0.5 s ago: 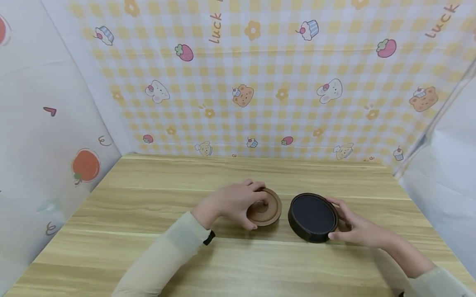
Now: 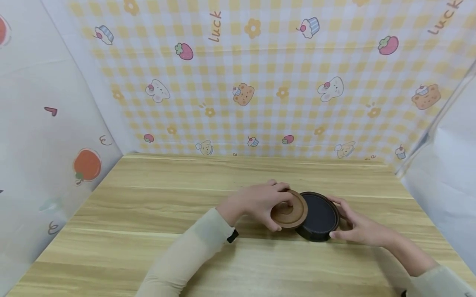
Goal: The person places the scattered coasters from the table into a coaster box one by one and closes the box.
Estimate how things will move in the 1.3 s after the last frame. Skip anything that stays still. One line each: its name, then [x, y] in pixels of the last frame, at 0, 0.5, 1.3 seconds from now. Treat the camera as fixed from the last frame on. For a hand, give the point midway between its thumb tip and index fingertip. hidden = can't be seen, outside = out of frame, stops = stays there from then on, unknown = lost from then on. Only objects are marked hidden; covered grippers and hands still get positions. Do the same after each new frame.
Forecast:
round wooden lid: [289, 209] [308, 211] [318, 213]
left hand: [285, 219] [303, 222] [314, 224]

